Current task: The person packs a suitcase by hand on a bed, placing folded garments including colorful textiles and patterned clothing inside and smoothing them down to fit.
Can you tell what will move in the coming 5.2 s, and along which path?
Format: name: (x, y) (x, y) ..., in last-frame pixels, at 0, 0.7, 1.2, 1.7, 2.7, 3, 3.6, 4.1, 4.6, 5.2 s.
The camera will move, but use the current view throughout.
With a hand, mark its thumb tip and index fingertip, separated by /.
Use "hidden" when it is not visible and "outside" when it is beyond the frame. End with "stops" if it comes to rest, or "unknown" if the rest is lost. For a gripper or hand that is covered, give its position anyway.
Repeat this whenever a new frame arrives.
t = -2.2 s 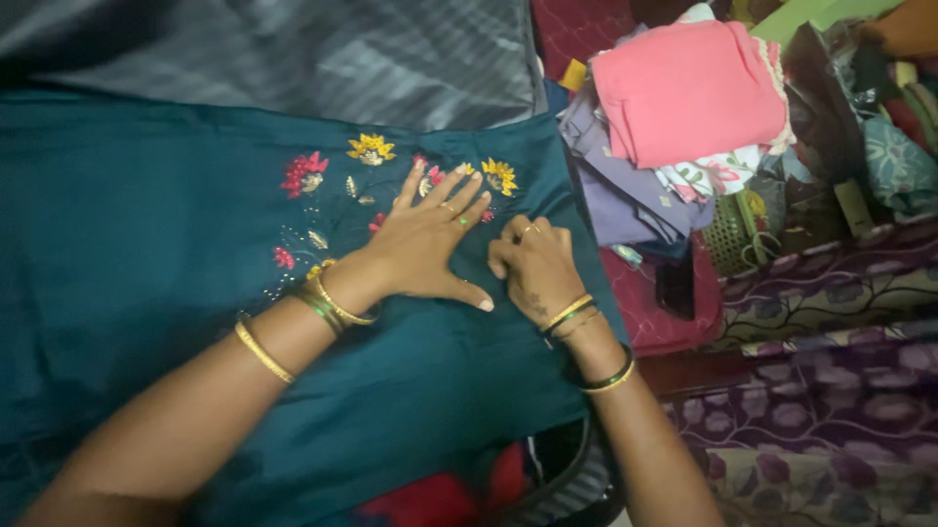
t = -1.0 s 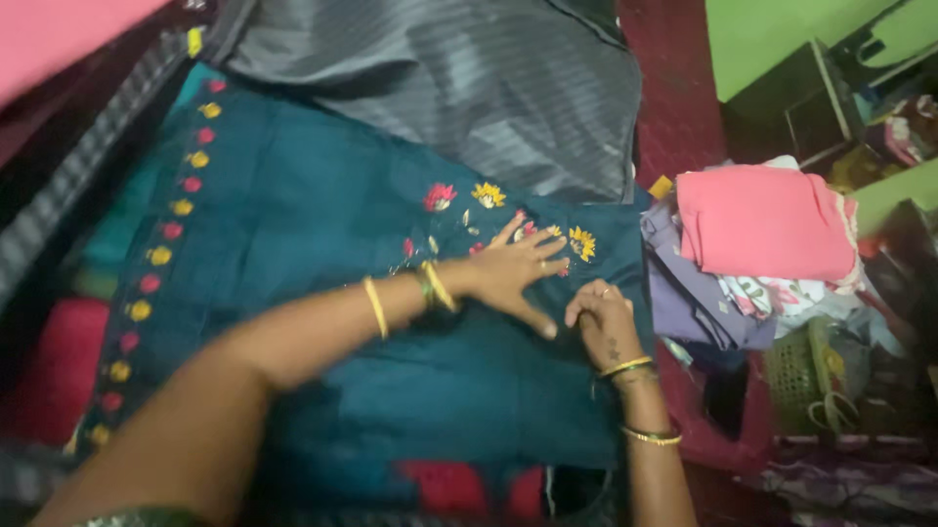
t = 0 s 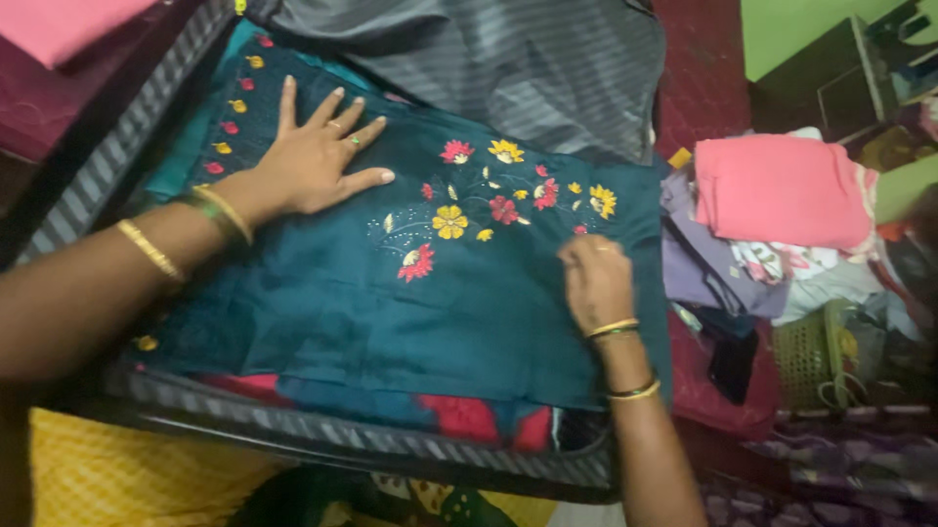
dark teal garment with floral embroidery: (410, 242) (393, 237) (407, 228) (402, 240) (406, 235) (417, 232) (408, 225) (344, 229) (339, 217) (351, 225)
left hand: (389, 185)/(383, 121) (423, 286)/(464, 232) (545, 253)/(560, 240) (548, 246)/(556, 239) (498, 308)/(531, 259) (444, 286)/(477, 231) (420, 283)/(455, 223) (405, 173)/(417, 135) (394, 179)/(407, 155) (386, 203)/(403, 150)
right hand: (568, 263)/(563, 253) (558, 274)/(586, 234) (671, 260)/(671, 233) (660, 247)/(674, 243) (646, 244)/(684, 225) (641, 255)/(674, 239) (620, 258)/(633, 217) (416, 233)/(444, 149) (364, 254)/(390, 181) (389, 216)/(410, 157)

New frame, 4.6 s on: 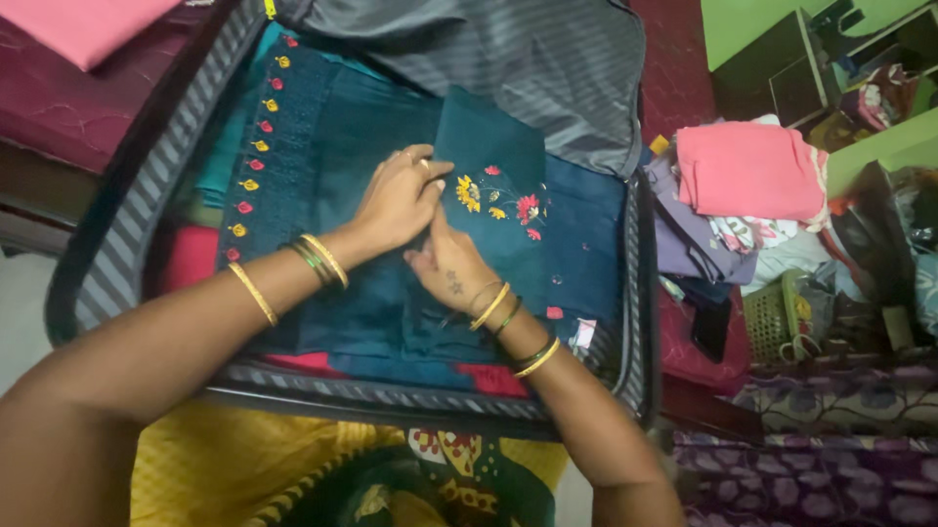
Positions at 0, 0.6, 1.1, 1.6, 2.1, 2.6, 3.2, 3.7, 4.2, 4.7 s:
dark teal garment with floral embroidery: (388, 220) (394, 228) (400, 227) (415, 234) (413, 250) (398, 250) (392, 221) (342, 276) (330, 315) (359, 287)
left hand: (437, 184)/(447, 162) (426, 206)/(440, 157) (430, 215)/(444, 162) (440, 229)/(453, 166) (444, 249)/(473, 193) (371, 121)/(361, 133) (413, 143)/(407, 119) (435, 247)/(454, 226) (329, 268)/(380, 211) (235, 330)/(336, 210)
right hand: (414, 253)/(435, 186) (429, 217)/(445, 163) (515, 201)/(543, 166) (542, 236)/(553, 194) (458, 199)/(490, 114) (343, 208)/(358, 165) (480, 215)/(488, 200) (412, 393)/(391, 376) (404, 369)/(378, 272) (395, 366)/(371, 253)

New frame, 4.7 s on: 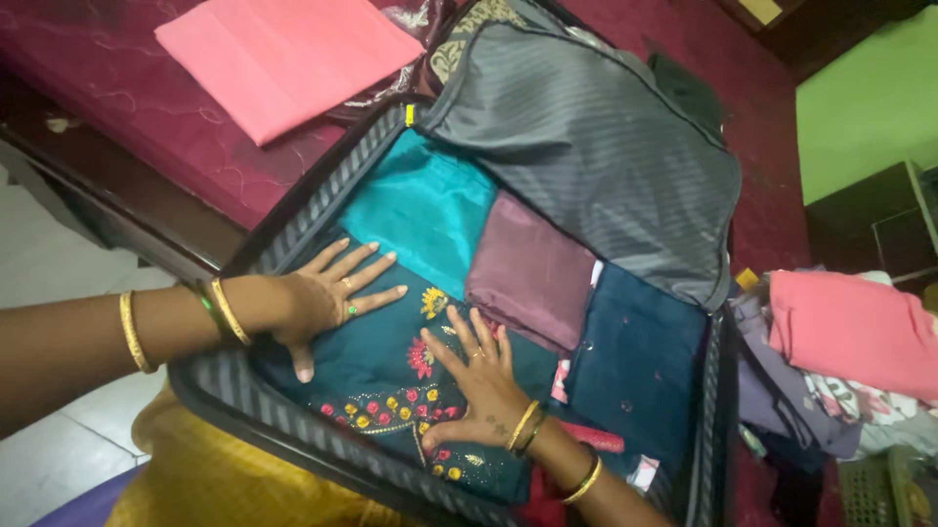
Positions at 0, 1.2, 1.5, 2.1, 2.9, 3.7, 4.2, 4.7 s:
dark teal garment with floral embroidery: (410, 366) (362, 362) stops
plain pink folded cloth: (286, 56) (280, 3) outside (505, 323) (475, 341) (483, 341) (488, 356) (555, 338)
left hand: (289, 381)/(405, 287) (257, 49)/(278, 29) outside (410, 394)/(437, 385) (470, 282)/(474, 253) (477, 267)/(491, 273) (477, 327)/(488, 303) (470, 276)/(492, 238)
right hand: (424, 453)/(426, 333) (287, 131)/(314, 43) (363, 76)/(420, 17) (593, 353)/(576, 329) (515, 280)/(530, 244) (537, 308)/(534, 286) (485, 317)/(521, 289) (699, 347)/(708, 282)

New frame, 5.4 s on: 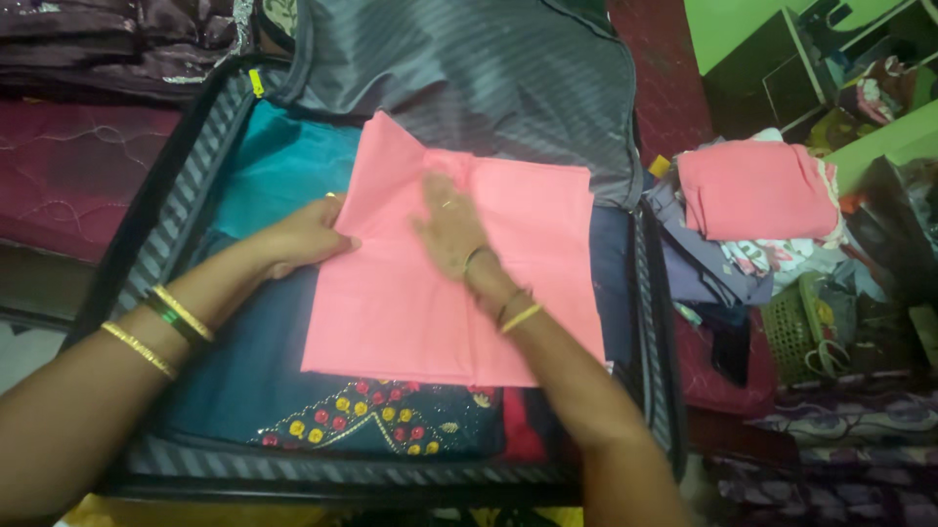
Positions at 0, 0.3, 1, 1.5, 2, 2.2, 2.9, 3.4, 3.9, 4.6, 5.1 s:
plain pink folded cloth: (462, 271) (460, 261) (501, 253) (504, 251) (508, 267) (510, 272) (447, 198) (384, 178) (379, 199) (371, 192) (382, 199)
left hand: (360, 245)/(376, 213) (357, 240)/(373, 208) (524, 227)/(515, 157) (591, 325)/(593, 288) (560, 248)/(563, 206) (522, 226)/(519, 188) (308, 215)/(343, 154) (280, 183)/(252, 91) (303, 189)/(279, 141) (289, 120)/(285, 97) (297, 117)/(297, 98)
right hand: (413, 224)/(427, 180) (496, 219)/(506, 185) (574, 267)/(593, 237) (585, 249)/(569, 248) (573, 263)/(564, 255) (570, 276)/(558, 258) (524, 237)/(495, 188) (412, 156)/(412, 133) (400, 174)/(392, 142) (405, 171)/(400, 129) (427, 209)/(445, 172)

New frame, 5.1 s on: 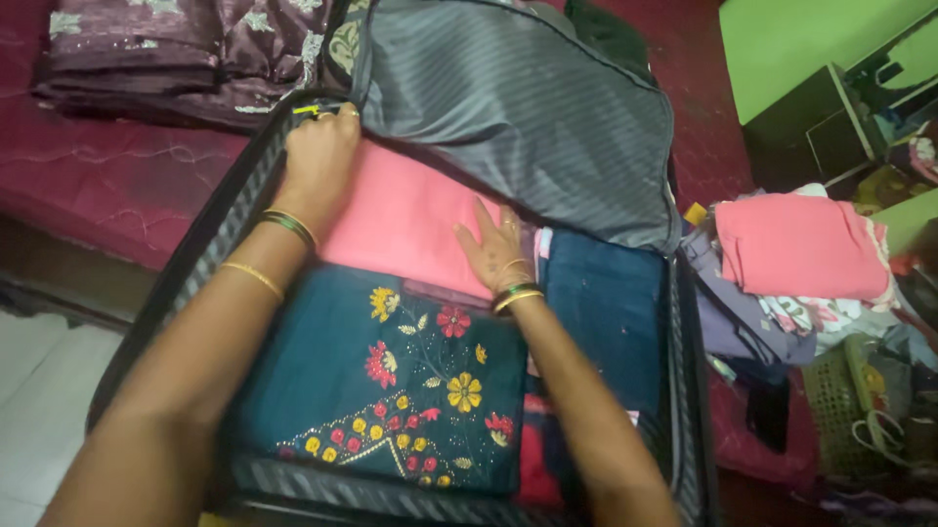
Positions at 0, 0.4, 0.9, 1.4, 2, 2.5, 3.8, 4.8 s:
plain pink folded cloth: (413, 220) (401, 215) (354, 195) stops
pink garment with white lace trim: (802, 246) (802, 246) (802, 246) (802, 246) (844, 245) (818, 256) (446, 299) (495, 301)
left hand: (342, 135)/(345, 118) (420, 192)/(396, 153) (382, 189)/(364, 152) (583, 275)/(614, 248) (790, 245)/(769, 190) (752, 188)/(726, 213) (360, 246)/(390, 260) (427, 286)/(406, 297)
right hand: (457, 232)/(478, 198) (454, 224)/(478, 190) (453, 227)/(474, 197) (611, 260)/(620, 236) (744, 267)/(823, 265) (758, 251)/(805, 241) (379, 299)/(416, 268) (577, 299)/(560, 282)

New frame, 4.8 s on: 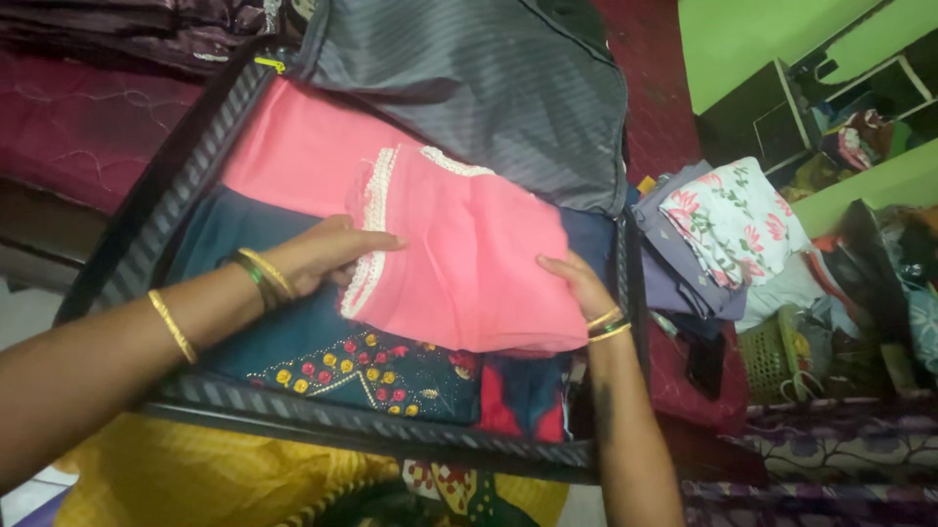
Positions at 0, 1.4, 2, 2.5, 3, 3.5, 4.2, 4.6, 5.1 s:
pink garment with white lace trim: (462, 256) (390, 256) (404, 253) (524, 208) (494, 229) (504, 241) (419, 97) (353, 146) (341, 148)
left hand: (397, 238)/(376, 249) (343, 233)/(341, 228) (422, 244)/(434, 205) (494, 219)/(489, 174) (486, 140)/(479, 152) (534, 166)/(541, 165) (330, 26)/(377, 67) (335, 159)/(317, 70) (344, 153)/(356, 125)
right hand: (539, 259)/(524, 244) (354, 264)/(368, 205) (493, 248)/(422, 263) (557, 212)/(565, 194) (516, 233)/(535, 218) (521, 237)/(552, 226) (431, 175)/(416, 122) (373, 205)/(380, 145) (377, 156)/(377, 119)

